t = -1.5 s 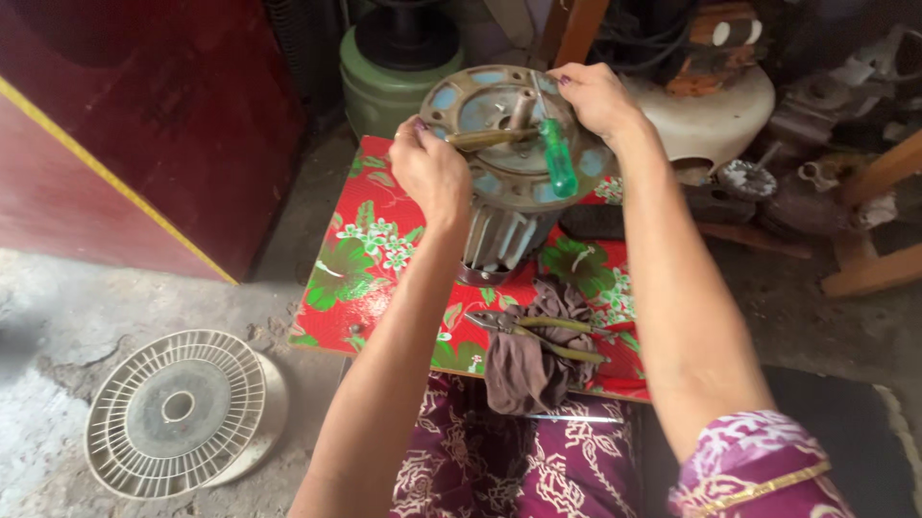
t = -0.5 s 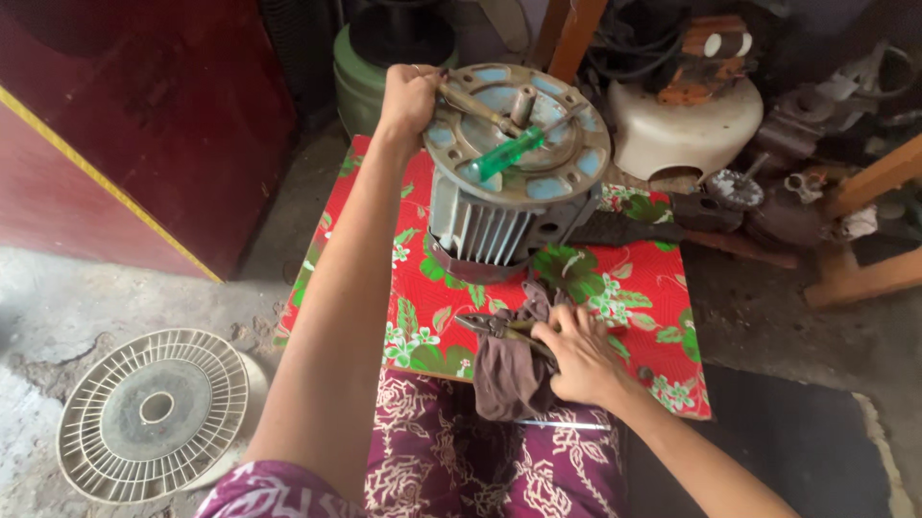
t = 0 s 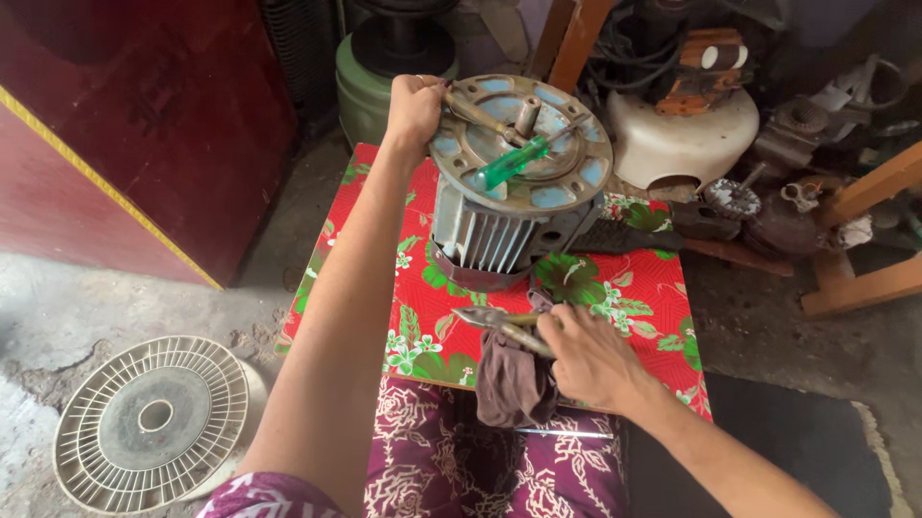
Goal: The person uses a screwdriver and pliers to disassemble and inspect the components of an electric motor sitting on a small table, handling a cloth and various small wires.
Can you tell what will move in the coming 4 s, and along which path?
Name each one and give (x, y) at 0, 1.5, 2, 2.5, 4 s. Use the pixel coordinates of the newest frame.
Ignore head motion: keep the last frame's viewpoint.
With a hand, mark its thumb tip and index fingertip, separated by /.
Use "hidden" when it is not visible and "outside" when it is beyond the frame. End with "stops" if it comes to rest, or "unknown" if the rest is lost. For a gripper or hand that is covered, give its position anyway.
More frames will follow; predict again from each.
olive-handled pliers: (516, 327) (521, 348) (521, 349) (521, 349) (491, 320)
left hand: (445, 83)/(459, 90) (442, 83)/(450, 90) (426, 118)/(435, 120) (445, 93)/(455, 99) (449, 90)/(461, 90)
right hand: (565, 357)/(549, 328) (537, 357)/(547, 342) (552, 88)/(540, 76) (588, 105)/(584, 88) (514, 343)/(529, 320)

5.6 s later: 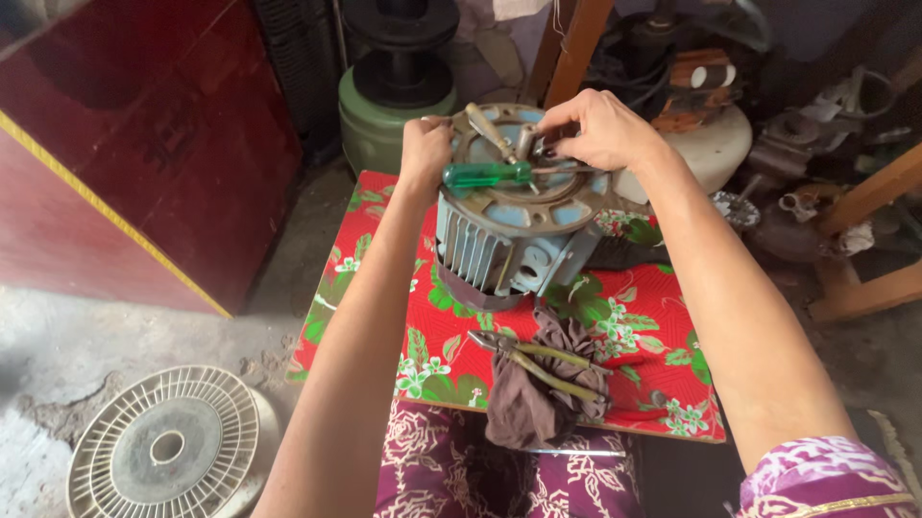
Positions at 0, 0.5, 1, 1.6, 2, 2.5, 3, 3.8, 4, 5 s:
blue-grey electric motor: (519, 199) (506, 204) (506, 203) (521, 182) (516, 188) (518, 191) (524, 184) (521, 188) (522, 198) (539, 218)
green-handled screwdriver: (507, 173) (507, 173) (507, 173) (507, 173) (509, 176) (550, 91) (535, 127) (540, 125) (542, 125) (543, 136)
yellowish tester screwdriver: (494, 138) (494, 138) (494, 138) (494, 138) (494, 138) (494, 138) (499, 156) (508, 163) (521, 177) (521, 177)
left hand: (448, 122)/(458, 130) (450, 121)/(459, 125) (451, 122)/(462, 130) (450, 124)/(461, 132) (448, 126)/(458, 129) (445, 117)/(450, 106) (453, 131)/(473, 120) (468, 132)/(472, 130) (485, 140)/(509, 127) (478, 153)/(509, 142)
right hand: (558, 150)/(541, 128) (615, 169)/(615, 161) (516, 312)/(514, 305) (591, 131)/(588, 126) (563, 145)/(551, 139) (592, 124)/(579, 122) (576, 143)/(574, 134) stops

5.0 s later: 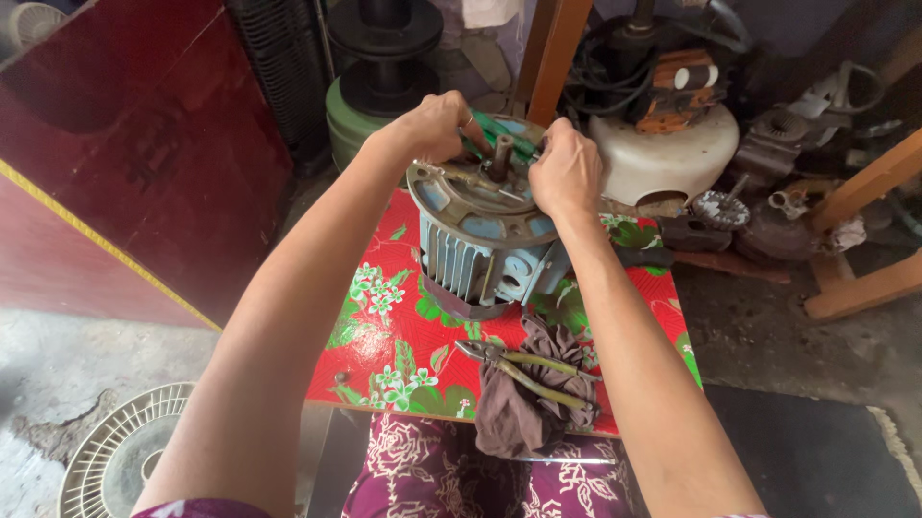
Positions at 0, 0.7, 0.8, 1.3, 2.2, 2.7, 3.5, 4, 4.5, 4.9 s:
small metal screw: hidden hidden hidden hidden (517, 165) (523, 180) (515, 238) (503, 316) (504, 318) (487, 309)
left hand: (456, 160)/(487, 148) (468, 163)/(476, 140) (465, 154)/(475, 139) (460, 95)/(463, 87) (498, 162)/(508, 156) (505, 186)/(512, 175) (509, 231)/(512, 235) (496, 302)/(496, 311) (475, 241)/(474, 238) (509, 161)/(479, 92)
right hand: (551, 144)/(550, 141) (549, 148)/(548, 142) (549, 150)/(549, 142) (550, 128)/(554, 117) (535, 161)/(529, 167) (530, 185)/(533, 182) (520, 250)/(522, 241) (512, 325)/(512, 312) (510, 321)/(512, 314) (490, 316)/(494, 312)

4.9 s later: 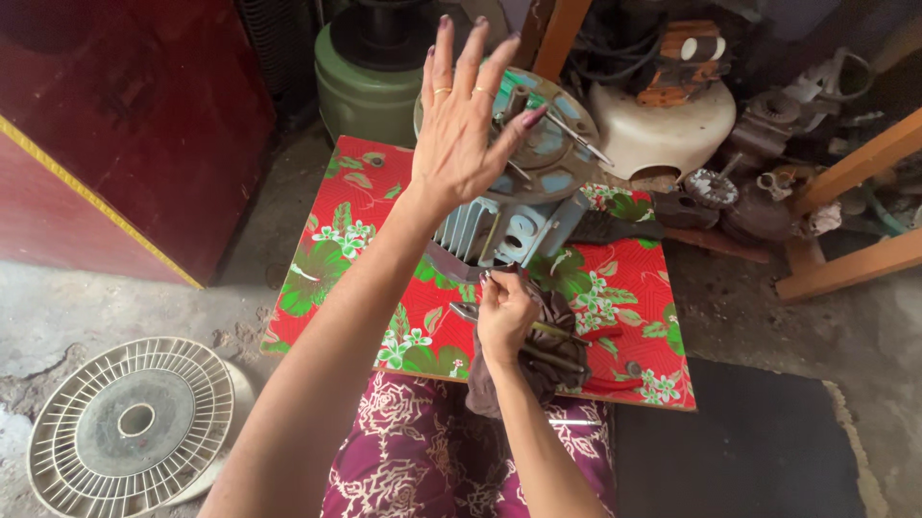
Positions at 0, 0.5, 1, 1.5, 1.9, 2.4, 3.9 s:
left hand: (531, 115)/(506, 35) (540, 126)/(499, 45) (539, 126)/(498, 47) (539, 128)/(495, 53) (540, 128)/(497, 58) (542, 128)/(498, 58) (540, 130)/(493, 73)

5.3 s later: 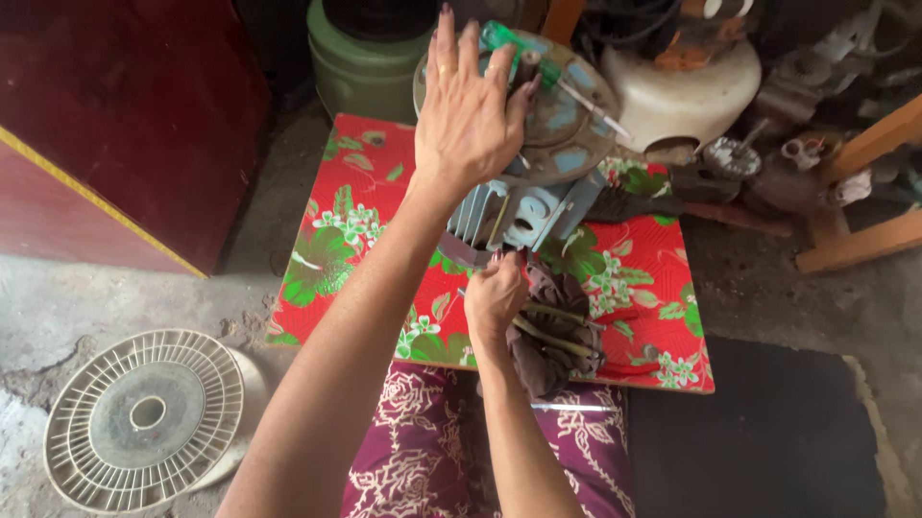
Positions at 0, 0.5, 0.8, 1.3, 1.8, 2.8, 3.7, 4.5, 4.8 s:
green-handled screwdriver: (542, 66) (538, 62) (587, 26) (551, 344) (532, 353) (536, 348) (535, 344) (528, 342) (535, 335)
left hand: (523, 95)/(506, 41) (504, 92)/(501, 28) (514, 75)/(498, 9) (506, 268)/(524, 269) (503, 277)/(512, 275) (510, 274)/(516, 273) (511, 275)/(515, 271) (474, 261)/(499, 257) (481, 264)/(503, 257)
right hand: (494, 271)/(493, 270) (558, 68)/(548, 40) (593, 52)/(599, 21) (524, 334)/(526, 331) (528, 375)/(538, 350) (537, 367)/(546, 350) (539, 362)/(542, 344) (527, 353)/(529, 331) (540, 339)/(540, 333)

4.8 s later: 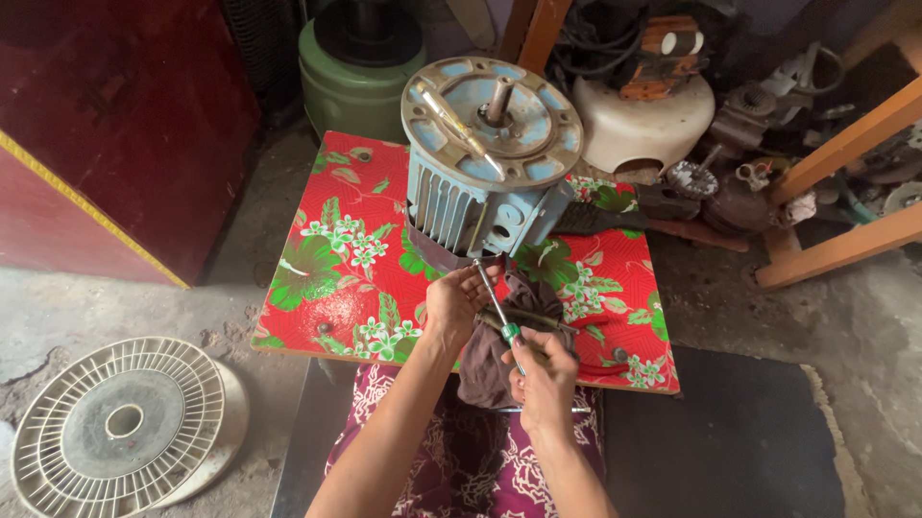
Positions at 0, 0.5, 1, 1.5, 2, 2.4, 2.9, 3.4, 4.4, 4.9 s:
right hand: (518, 339)/(518, 335) (511, 342)/(514, 337) (504, 345)/(515, 338) (525, 335)/(518, 344) (504, 344)/(511, 333) (516, 334)/(507, 337) (511, 330)/(503, 335) (518, 346)/(518, 344) (501, 355)/(522, 334) (510, 341)/(512, 346)

